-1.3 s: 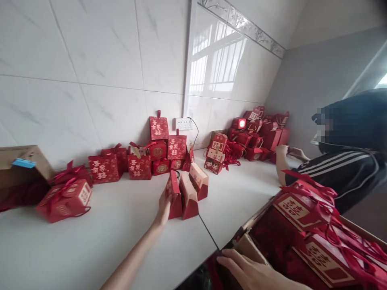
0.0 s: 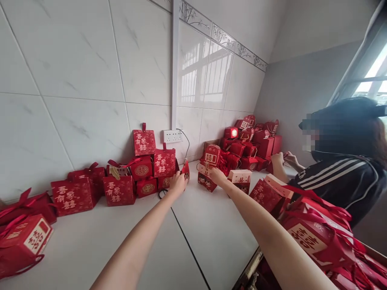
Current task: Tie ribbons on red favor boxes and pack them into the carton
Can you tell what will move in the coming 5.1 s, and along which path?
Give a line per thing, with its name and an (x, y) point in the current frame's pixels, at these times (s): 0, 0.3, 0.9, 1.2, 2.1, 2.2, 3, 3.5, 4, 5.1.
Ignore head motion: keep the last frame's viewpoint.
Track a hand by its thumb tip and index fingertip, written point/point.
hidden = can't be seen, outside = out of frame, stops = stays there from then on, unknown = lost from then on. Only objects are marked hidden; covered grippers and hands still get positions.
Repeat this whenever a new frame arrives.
red and cream cartoon couple box with gold loop: (207, 177) (193, 222) outside outside outside outside outside outside outside outside
red bride and groom box with gold loop: (185, 172) (169, 211) outside outside stops
left hand: (188, 177)/(185, 174) (167, 201)/(170, 202) outside outside outside outside outside outside outside unknown
right hand: (206, 175)/(208, 172) (201, 204)/(204, 211) outside outside outside outside outside outside outside/(171, 274) unknown

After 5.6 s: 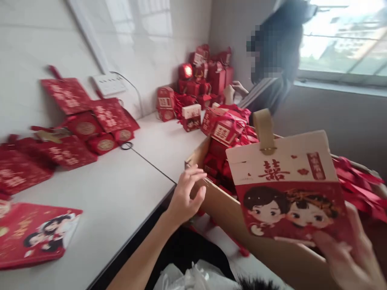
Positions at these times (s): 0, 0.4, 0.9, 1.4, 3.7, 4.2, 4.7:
red and cream cartoon couple box with gold loop: (287, 189) (308, 200) (266, 186) (267, 190) (271, 227) hidden hidden
red bride and groom box with gold loop: (36, 234) (36, 234) (36, 234) (36, 234) (36, 234) (36, 234) (51, 231)
left hand: (203, 190)/(206, 176) (218, 186)/(219, 188) (238, 193)/(238, 166) (240, 189)/(237, 168) (237, 191)/(239, 188) (182, 202)/(192, 196) (15, 240)/(23, 235)
right hand: (322, 220)/(319, 190) (326, 183)/(315, 186) (294, 209)/(271, 184) (302, 214)/(270, 186) (268, 219)/(267, 217) unknown

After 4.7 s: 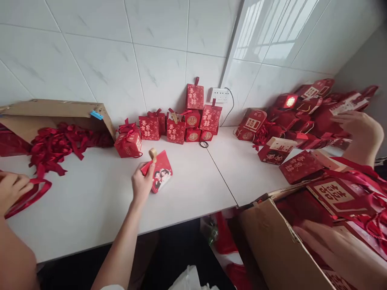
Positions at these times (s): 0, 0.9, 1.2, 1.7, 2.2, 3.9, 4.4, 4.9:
red bride and groom box with gold loop: (158, 172) (220, 234) (256, 250) outside outside hidden hidden hidden
red favor box with ribbon bow and cord handles: (129, 143) (129, 143) (129, 143) (129, 143) (129, 143) (129, 143) (144, 150) (184, 188)
left hand: (155, 166)/(155, 165) (211, 187)/(213, 195) (235, 191)/(237, 198) outside outside (181, 138)/(181, 135) (148, 150)/(141, 144) (174, 187)/(181, 167)

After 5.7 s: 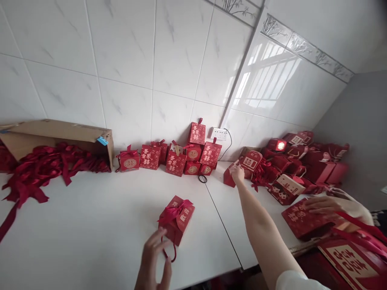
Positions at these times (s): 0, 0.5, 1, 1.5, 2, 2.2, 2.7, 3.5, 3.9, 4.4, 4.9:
red window box with white wedding picture: (230, 175) (204, 219) (198, 234) (206, 247) (207, 246) (207, 246) (208, 246) (212, 259) (220, 267) (225, 277) (221, 228)
left hand: (167, 256)/(171, 243) (181, 230)/(183, 219) (207, 270)/(208, 242) (214, 229)/(211, 232) (211, 226)/(221, 218) (210, 225)/(221, 218) (215, 225)/(212, 216) (203, 218)/(201, 198) outside/(206, 249) outside/(212, 260) (218, 252)/(218, 243)
right hand: (232, 162)/(235, 161) (223, 204)/(223, 200) (204, 251)/(209, 224) (216, 228)/(215, 228) (217, 227)/(217, 230) (217, 228)/(216, 230) (217, 228)/(218, 231) (227, 223)/(230, 233) (236, 226)/(240, 238) (241, 228)/(244, 240) (260, 278)/(255, 234)

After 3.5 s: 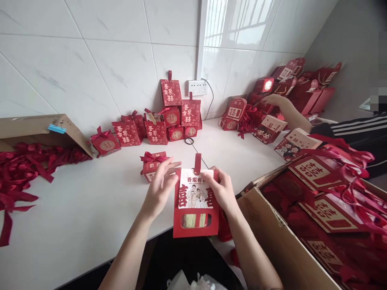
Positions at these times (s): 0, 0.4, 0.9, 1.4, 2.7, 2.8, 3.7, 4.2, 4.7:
red window box with white wedding picture: (196, 203) (200, 207) (204, 212) (199, 179) (326, 245) (330, 241) (290, 229) (256, 200) (271, 198)
left hand: (177, 176)/(175, 159) (190, 238)/(188, 198) (196, 245)/(193, 204) (190, 198)/(197, 191) (291, 209)/(333, 264) (296, 210)/(338, 265) (287, 237)/(294, 226) (284, 233)/(294, 227) (232, 195)/(237, 186)
right hand: (202, 174)/(207, 181) (205, 174)/(213, 182) (208, 174)/(214, 183) (225, 207)/(227, 175) outside outside (315, 249)/(301, 243) (257, 210)/(261, 212) (289, 235)/(310, 248)

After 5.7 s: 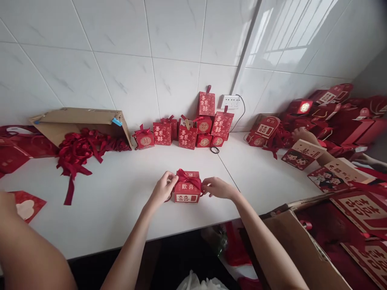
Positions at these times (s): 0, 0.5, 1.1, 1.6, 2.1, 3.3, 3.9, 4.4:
red favor box with ribbon bow and cord handles: (187, 187) (189, 187) (191, 187) (188, 187) (190, 187) (194, 187) (195, 187) (196, 188)
left hand: (179, 177)/(176, 180) (178, 178)/(176, 181) (184, 143)/(185, 138) (177, 143)/(178, 141) (189, 183)/(186, 182) (186, 177)/(190, 179) (190, 176)/(192, 179) (189, 177)/(193, 177)
right hand: (201, 188)/(201, 192) (207, 182)/(210, 190) (213, 139)/(201, 138) (217, 136)/(205, 143) (192, 177)/(188, 181) (199, 177)/(197, 177) (199, 179)/(196, 177) (202, 180)/(203, 181)

